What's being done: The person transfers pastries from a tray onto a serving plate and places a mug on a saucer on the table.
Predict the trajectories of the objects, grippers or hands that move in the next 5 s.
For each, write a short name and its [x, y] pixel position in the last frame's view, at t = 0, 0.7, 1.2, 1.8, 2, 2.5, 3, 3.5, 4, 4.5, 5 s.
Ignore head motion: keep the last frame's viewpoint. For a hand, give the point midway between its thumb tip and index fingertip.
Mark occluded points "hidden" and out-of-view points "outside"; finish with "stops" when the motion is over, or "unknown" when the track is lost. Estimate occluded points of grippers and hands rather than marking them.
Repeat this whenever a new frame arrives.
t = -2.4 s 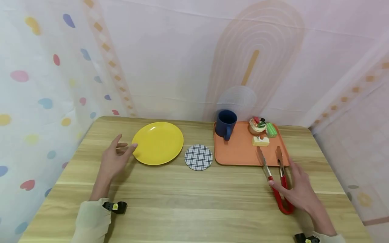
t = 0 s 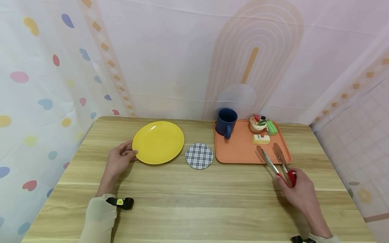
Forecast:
metal tongs with red handles: [284, 173] [281, 166] [277, 164] [273, 162] [273, 161] [272, 160] [270, 159] [267, 156] [263, 153] [259, 150] [253, 147]
yellow cake slice with red topping: [261, 139] [261, 139] [261, 139] [261, 139] [261, 138] [259, 138] [257, 137] [253, 135] [249, 131] [244, 127] [238, 124]
right hand: [273, 172] [270, 165] [265, 163] [262, 159] [261, 158] [261, 158] [259, 158] [257, 158] [252, 154] [248, 151] [243, 149]

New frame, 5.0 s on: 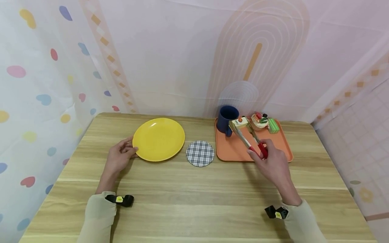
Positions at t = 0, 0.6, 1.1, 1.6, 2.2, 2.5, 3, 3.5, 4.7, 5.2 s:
metal tongs with red handles: [255, 146] [245, 145] [238, 144] [230, 144] [219, 143] [213, 143] [204, 143] [193, 142] [175, 140] [172, 139]
yellow cake slice with red topping: [240, 122] [229, 122] [221, 122] [212, 121] [201, 121] [196, 122] [185, 122] [173, 123] [155, 125] [154, 126]
right hand: [244, 147] [234, 147] [227, 146] [218, 145] [208, 143] [203, 143] [193, 144] [182, 144] [164, 141] [161, 139]

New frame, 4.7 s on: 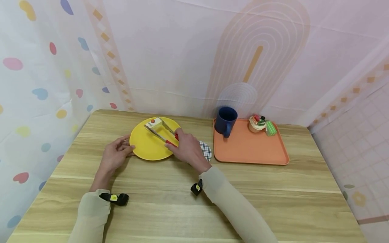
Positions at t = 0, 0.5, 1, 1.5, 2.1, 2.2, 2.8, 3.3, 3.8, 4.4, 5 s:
metal tongs with red handles: [173, 139] [170, 138] [169, 138] [171, 139] [176, 139] [178, 139] [183, 142] [192, 141] [204, 137] [220, 133] [237, 133]
right hand: [162, 140] [159, 138] [159, 138] [161, 140] [166, 140] [167, 140] [173, 143] [181, 142] [194, 137] [209, 135] [226, 133]

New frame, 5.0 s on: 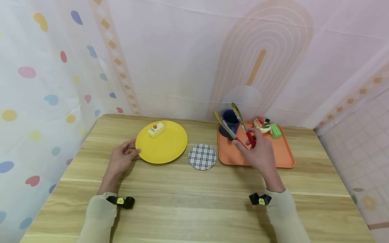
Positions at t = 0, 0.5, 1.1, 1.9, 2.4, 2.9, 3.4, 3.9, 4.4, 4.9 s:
metal tongs with red handles: [241, 136] [254, 135] [268, 137] [284, 144] [290, 149] [292, 152] [293, 153] [290, 154] [289, 153] [287, 151]
right hand: [231, 136] [243, 135] [258, 137] [273, 144] [279, 149] [282, 153] [283, 154] [281, 155] [278, 154] [275, 151]

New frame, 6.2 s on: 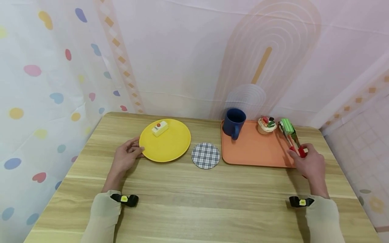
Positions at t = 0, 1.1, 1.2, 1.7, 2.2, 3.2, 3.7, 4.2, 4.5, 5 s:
metal tongs with red handles: [297, 148] [296, 145] [294, 145] [289, 144] [285, 144] [273, 143] [268, 143] [260, 143] [257, 142] [250, 141]
green striped cake slice: [287, 126] [285, 121] [284, 121] [278, 119] [273, 119] [260, 117] [254, 117] [245, 116] [241, 116] [234, 115]
right hand: [285, 148] [284, 146] [283, 146] [279, 145] [274, 145] [262, 145] [256, 144] [249, 144] [245, 144] [239, 142]

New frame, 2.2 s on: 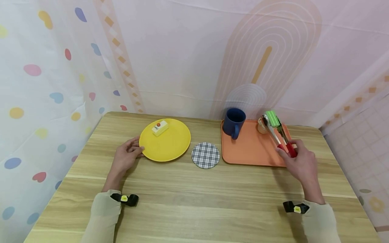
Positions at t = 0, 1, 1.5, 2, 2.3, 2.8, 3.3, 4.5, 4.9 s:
metal tongs with red handles: [284, 144] [273, 143] [268, 143] [260, 143] [257, 142] [250, 140] [242, 140] [221, 141] [215, 142]
green striped cake slice: [273, 119] [260, 117] [254, 117] [245, 116] [241, 116] [233, 115] [225, 116] [203, 118] [196, 119]
right hand: [273, 145] [262, 144] [256, 144] [249, 144] [245, 143] [239, 141] [231, 142] [209, 142] [203, 143]

